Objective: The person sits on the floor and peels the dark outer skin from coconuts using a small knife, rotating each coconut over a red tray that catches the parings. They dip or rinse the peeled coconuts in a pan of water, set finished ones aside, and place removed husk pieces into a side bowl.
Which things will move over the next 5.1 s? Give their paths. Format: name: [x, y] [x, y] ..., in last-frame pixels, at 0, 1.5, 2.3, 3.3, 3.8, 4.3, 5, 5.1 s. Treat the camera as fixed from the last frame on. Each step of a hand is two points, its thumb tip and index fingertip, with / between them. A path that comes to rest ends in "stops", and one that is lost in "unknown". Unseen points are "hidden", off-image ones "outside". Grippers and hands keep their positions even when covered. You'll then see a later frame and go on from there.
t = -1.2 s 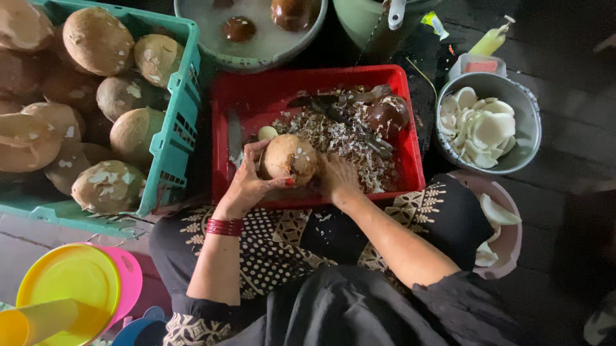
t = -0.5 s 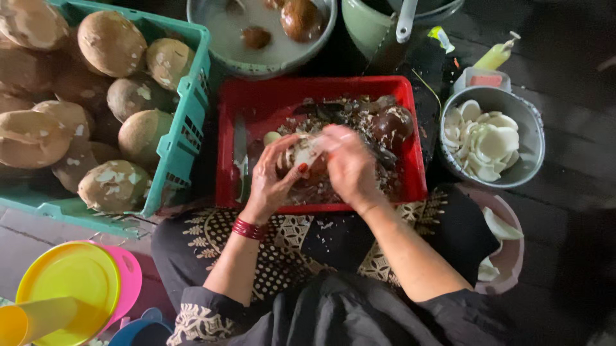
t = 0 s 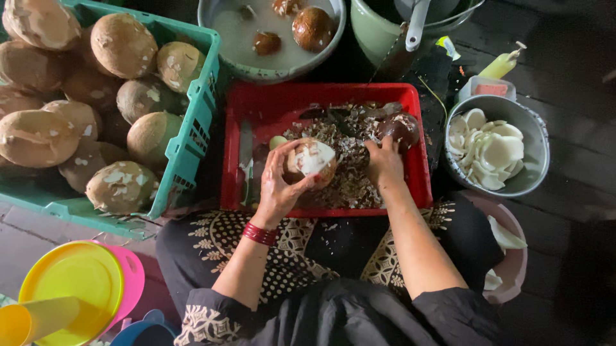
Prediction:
tan coconut: [309, 165] [302, 161] [305, 155] [304, 164] [300, 173] [303, 172] [296, 180] [301, 172]
small metal peeling knife: hidden [380, 115] [330, 147] [318, 140] [292, 178] [333, 140] [292, 158] [309, 145]
white piece of coconut flesh: [315, 157] [351, 173] [312, 161] [310, 161] [309, 165] stops
left hand: [317, 177]/[299, 141] [337, 188]/[339, 179] [312, 161]/[294, 142] [321, 180]/[303, 138] [316, 182]/[303, 145] [317, 194]/[306, 154] [318, 190]/[304, 152] [317, 186]/[301, 151]
right hand: [369, 164]/[365, 142] [374, 133]/[365, 120] [338, 162]/[327, 157] [320, 163]/[314, 154] [309, 171]/[305, 157] [317, 152]/[319, 145] [312, 158]/[307, 142] [311, 157]/[308, 141]

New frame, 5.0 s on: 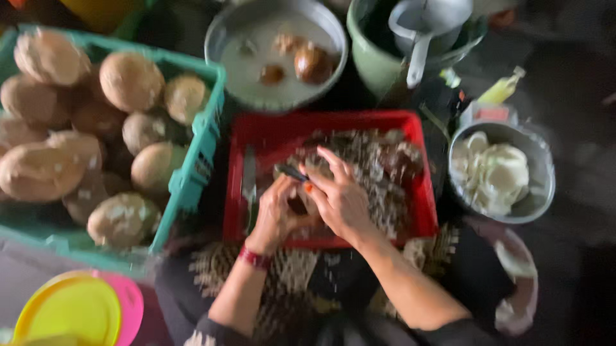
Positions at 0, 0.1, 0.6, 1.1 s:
tan coconut: [299, 197] [304, 189] [310, 182] [333, 204]
small metal peeling knife: [295, 175] [312, 162] hidden hidden
white piece of coconut flesh: [311, 186] [312, 186] [315, 181] [314, 88]
left hand: [322, 208]/[308, 169] [321, 203]/[305, 168] [321, 203]/[306, 163] [288, 165]/[274, 141]
right hand: [316, 175]/[311, 159] [314, 174]/[311, 158] [353, 164]/[350, 140] [306, 87]/[308, 74]

